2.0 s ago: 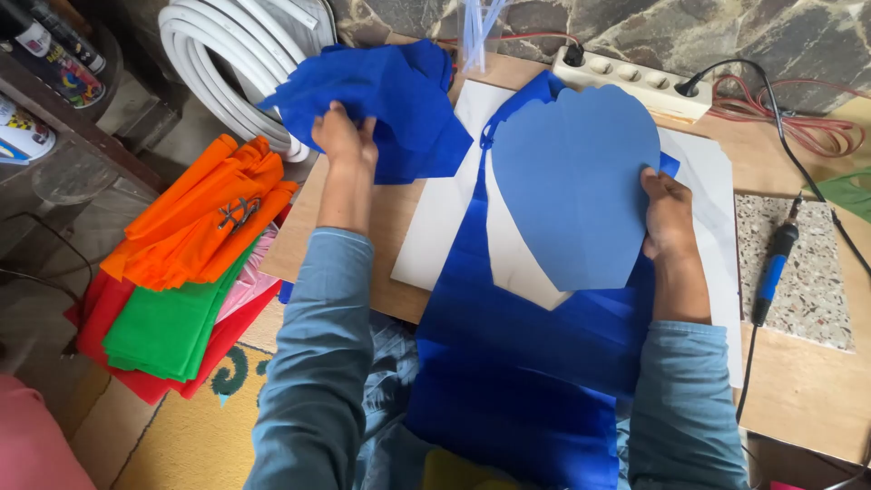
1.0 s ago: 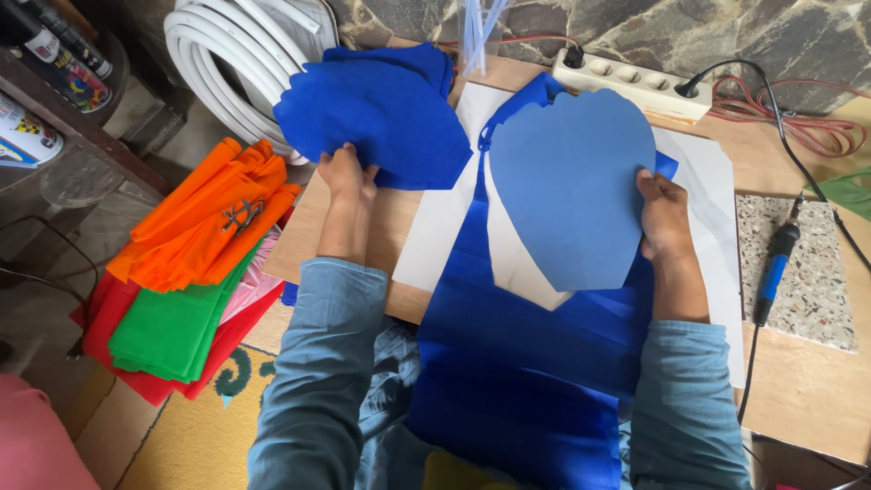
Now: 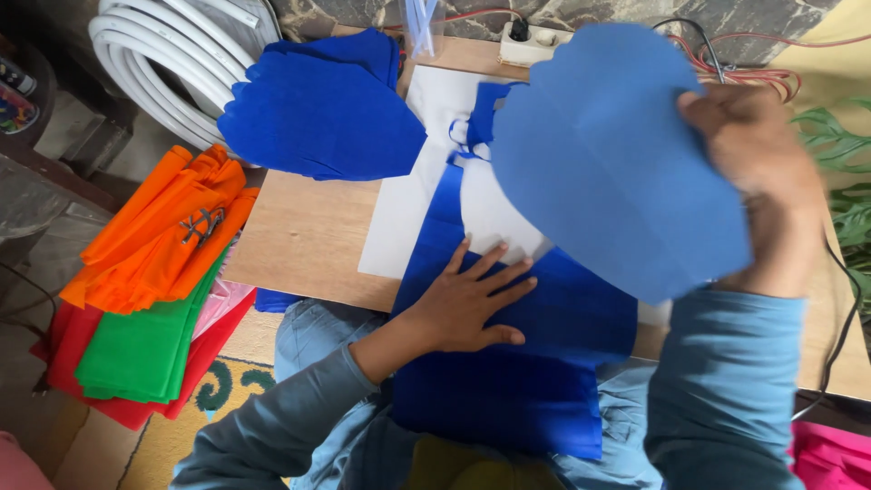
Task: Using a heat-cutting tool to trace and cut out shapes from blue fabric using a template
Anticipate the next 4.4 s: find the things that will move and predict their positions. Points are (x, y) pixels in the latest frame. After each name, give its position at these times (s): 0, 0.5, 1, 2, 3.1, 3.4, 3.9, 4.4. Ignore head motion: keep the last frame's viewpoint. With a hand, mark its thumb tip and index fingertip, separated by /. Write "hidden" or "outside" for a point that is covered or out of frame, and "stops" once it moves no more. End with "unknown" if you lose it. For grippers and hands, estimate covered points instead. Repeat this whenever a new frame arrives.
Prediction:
light blue petal template: (619, 161) (707, 178) (870, 209) (558, 263) (554, 259) (543, 241) (543, 236) (548, 235)
long blue fabric sheet: (514, 299) (529, 274) (529, 262) (531, 249) stops
left hand: (520, 339)/(535, 280) (533, 232)/(528, 200) (530, 166)/(526, 157) (505, 239)/(511, 210) (483, 211)/(488, 187) (487, 214)/(486, 188) (492, 220)/(491, 192) (499, 219)/(499, 191)

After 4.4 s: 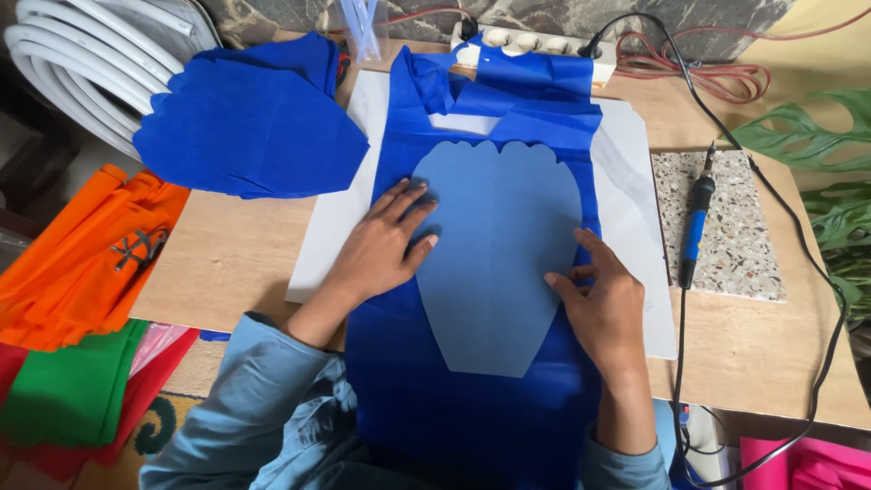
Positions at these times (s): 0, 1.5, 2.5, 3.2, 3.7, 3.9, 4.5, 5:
light blue petal template: (497, 252) (503, 246) (500, 237) (500, 237) (500, 237) (500, 237) (498, 237) (494, 207)
long blue fabric sheet: (479, 265) (479, 265) (479, 265) (479, 265) (479, 265) (479, 265) (491, 261) (489, 238)
left hand: (436, 238)/(436, 205) (449, 243)/(448, 206) (448, 228)/(446, 198) (478, 275)/(476, 223) (476, 273)/(474, 224) (476, 273)/(474, 223) (469, 268)/(471, 219) (469, 235)/(468, 193)
right hand: (558, 278)/(581, 237) (544, 284)/(568, 244) (530, 298)/(558, 253) (539, 291)/(554, 263) (538, 291)/(549, 265) (538, 291)/(548, 263) (490, 144)/(485, 133) (494, 120)/(488, 110)

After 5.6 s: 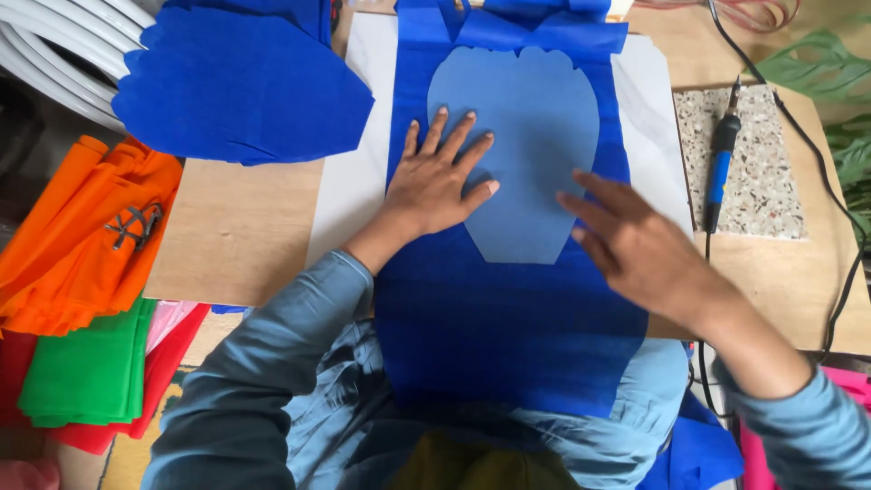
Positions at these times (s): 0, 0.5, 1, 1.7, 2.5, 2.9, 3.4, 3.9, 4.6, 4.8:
blue and black soldering iron: (721, 161) (721, 161) (721, 161) (721, 161) (721, 161) (721, 160) outside (704, 89) (686, 93) (686, 93)
left hand: (496, 184)/(491, 134) (494, 185)/(492, 140) (493, 187)/(491, 142) (500, 195)/(505, 143) (516, 219)/(553, 153) (516, 220)/(564, 145) (512, 233)/(567, 144) (511, 233)/(558, 148) stops
right hand: (575, 236)/(556, 194) (581, 260)/(569, 219) (577, 261)/(564, 225) (566, 238)/(554, 197) (715, 199)/(690, 160) (740, 159)/(710, 148) outside (673, 69)/(685, 60) (659, 76)/(665, 79) (655, 75)/(664, 74)

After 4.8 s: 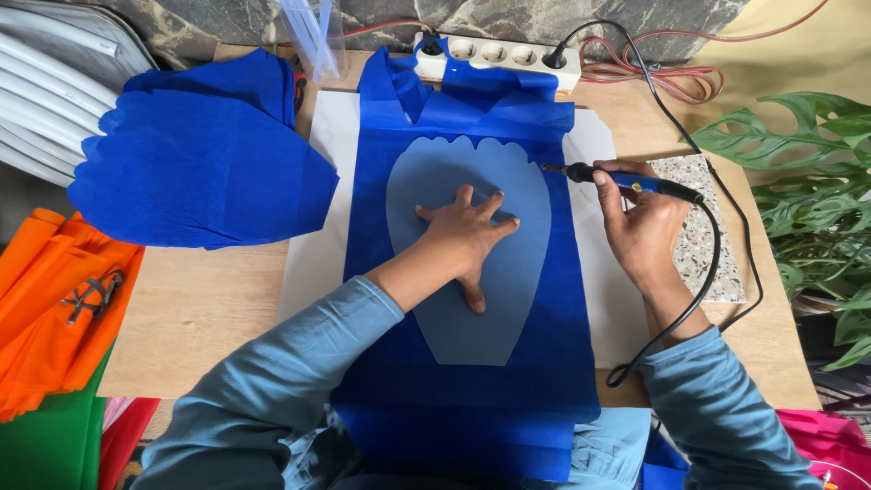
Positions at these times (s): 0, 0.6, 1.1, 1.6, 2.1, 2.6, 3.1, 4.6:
blue and black soldering iron: (627, 181) (615, 199) (615, 221) (617, 243) (611, 271) (603, 301) (596, 314) (574, 343)
left hand: (473, 312)/(514, 228) (462, 302)/(515, 227) (471, 312)/(512, 230) (472, 314)/(512, 229) (468, 311)/(512, 226) (475, 319)/(511, 230) (479, 325)/(511, 232) (473, 338)/(502, 239)
right hand: (597, 172)/(605, 171) (585, 189)/(595, 184) (588, 207)/(596, 205) (587, 227)/(597, 226) (579, 255)/(590, 251) (572, 281)/(581, 278) (565, 296)/(573, 290) (544, 326)/(557, 313)

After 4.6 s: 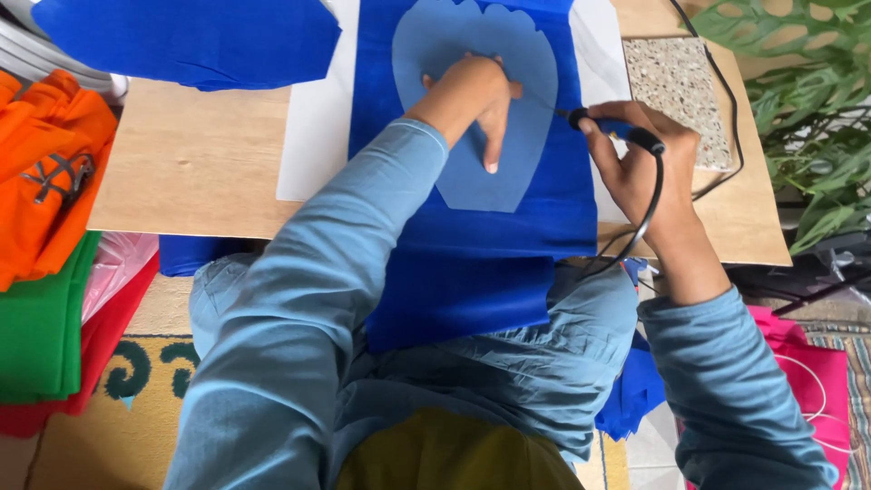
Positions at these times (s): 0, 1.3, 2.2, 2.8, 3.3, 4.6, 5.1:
blue and black soldering iron: (614, 128) (593, 191) (574, 223) (565, 240) (628, 223) (635, 30) (628, 29)
left hand: (495, 174)/(524, 83) (491, 174)/(507, 99) (492, 173)/(514, 87) (492, 174)/(514, 94) (491, 174)/(509, 82) (498, 153)/(537, 71) (497, 150)/(539, 72)
right hand: (582, 119)/(593, 113) (561, 176)/(569, 171) (538, 205)/(545, 199) (528, 225)/(536, 217) (586, 209)/(591, 198) (609, 17)/(615, 13) (605, 17)/(608, 9)

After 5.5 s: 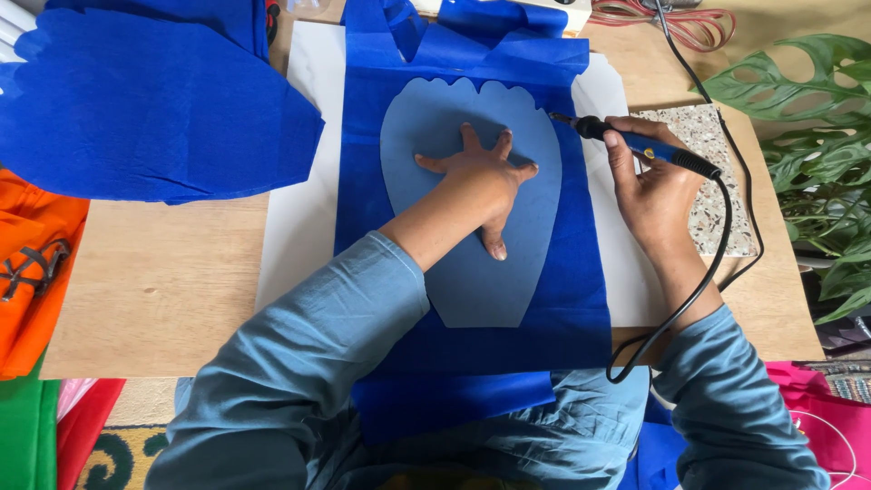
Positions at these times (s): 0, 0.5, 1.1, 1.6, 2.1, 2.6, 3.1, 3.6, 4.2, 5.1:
blue and black soldering iron: (640, 144) (650, 163) (644, 219) (638, 264) (632, 320) (632, 322) (642, 269) (627, 258) (623, 306) (608, 372)
left hand: (500, 262)/(541, 164) (500, 261)/(539, 164) (479, 254)/(532, 173) (506, 238)/(535, 165) (494, 263)/(540, 164) (496, 265)/(518, 212) (495, 291)/(528, 210) (503, 266)/(533, 204) (501, 280)/(537, 201) (497, 296)/(536, 195)
right hand: (612, 132)/(617, 121) (616, 152)/(624, 141) (608, 200)/(616, 196) (602, 248)/(611, 236) (594, 301)/(599, 288) (597, 304)/(604, 288) (607, 247)/(616, 235) (597, 240)/(608, 230) (588, 285)/(599, 272) (573, 341)/(585, 330)

